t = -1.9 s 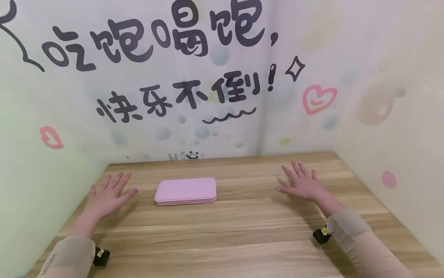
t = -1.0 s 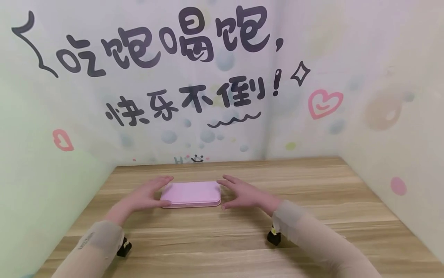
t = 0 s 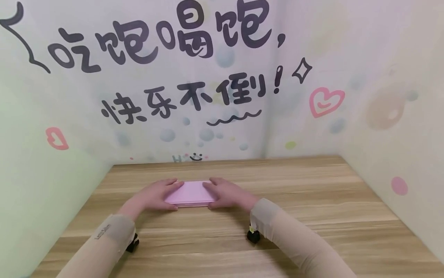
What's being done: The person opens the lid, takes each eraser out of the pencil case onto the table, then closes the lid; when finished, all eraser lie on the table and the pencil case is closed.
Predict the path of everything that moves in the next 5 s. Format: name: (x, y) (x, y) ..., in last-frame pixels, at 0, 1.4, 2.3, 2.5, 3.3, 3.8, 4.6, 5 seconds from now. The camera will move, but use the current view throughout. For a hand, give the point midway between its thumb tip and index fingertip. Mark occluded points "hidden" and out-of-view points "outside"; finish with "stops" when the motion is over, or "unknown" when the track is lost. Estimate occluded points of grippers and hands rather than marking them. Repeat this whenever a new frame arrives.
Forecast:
pink pencil case: (190, 193) (189, 194) (191, 184) stops
left hand: (181, 194) (173, 184) (166, 182) (167, 185) (169, 188) stops
right hand: (205, 194) (206, 183) (217, 165) (217, 167) (215, 183) (215, 184) (214, 178) (211, 182)

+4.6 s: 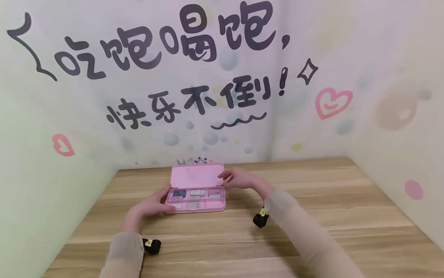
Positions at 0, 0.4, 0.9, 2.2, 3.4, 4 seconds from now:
light blue eraser: (215, 196) (215, 196) (215, 196) (214, 197) (230, 195) (245, 180)
right hand: (219, 183) (216, 186) (216, 194) (213, 196) (229, 192) (244, 180)

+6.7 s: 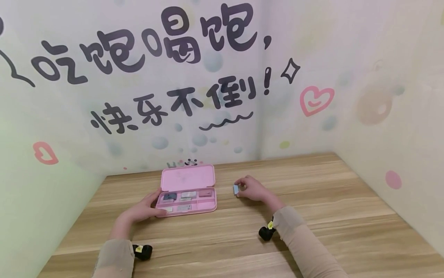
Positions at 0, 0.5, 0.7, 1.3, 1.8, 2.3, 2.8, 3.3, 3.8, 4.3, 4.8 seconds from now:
pink eraser: (205, 194) (205, 194) (205, 194) (205, 194) (205, 194) (204, 193) (204, 191) (203, 187) (215, 185) (234, 183) (249, 185)
right hand: (235, 190) (225, 181) (217, 183) (205, 191) (204, 194) (204, 193) (203, 194) (203, 188) (213, 185) (232, 183) (247, 184)

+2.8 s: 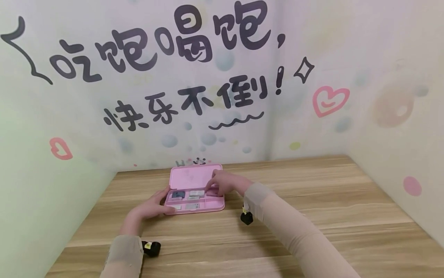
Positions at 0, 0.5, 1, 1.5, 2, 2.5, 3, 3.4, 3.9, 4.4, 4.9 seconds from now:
pink eraser: (212, 191) (212, 186) (224, 184) (243, 183) (258, 186) (263, 187) (264, 187) (261, 187) (258, 188) (257, 189) (255, 190)
right hand: (211, 193) (212, 187) (222, 185) (241, 183) (256, 185) (262, 186) (262, 186) (259, 187) (256, 186) stops

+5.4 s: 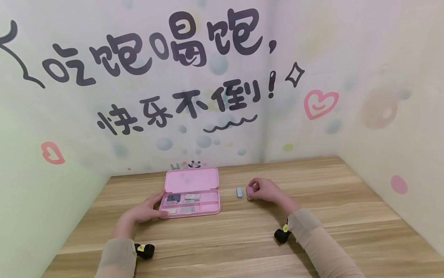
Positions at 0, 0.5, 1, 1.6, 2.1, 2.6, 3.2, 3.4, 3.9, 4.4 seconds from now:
white eraser with pale sleeve: (192, 196) (192, 196) (192, 196) (192, 196) (191, 196) (192, 196) (195, 190) (198, 190) (207, 187) (230, 182)
right hand: (247, 191) (229, 184) (203, 190) (192, 195) (190, 198) (191, 198) (195, 189) (198, 188) (207, 188) (227, 182)

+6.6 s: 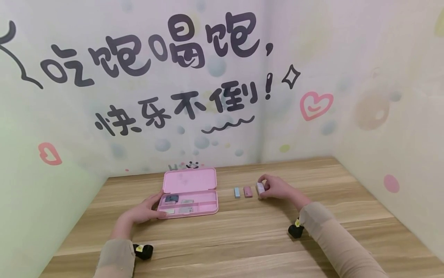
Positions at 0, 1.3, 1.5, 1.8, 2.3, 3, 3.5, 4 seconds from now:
white eraser with green print: (187, 202) (187, 202) (187, 202) (187, 202) (187, 202) (187, 201) (187, 200) (193, 187)
right hand: (258, 190) (239, 184) (222, 187) (202, 190) (189, 195) (184, 199) (185, 199) (194, 186)

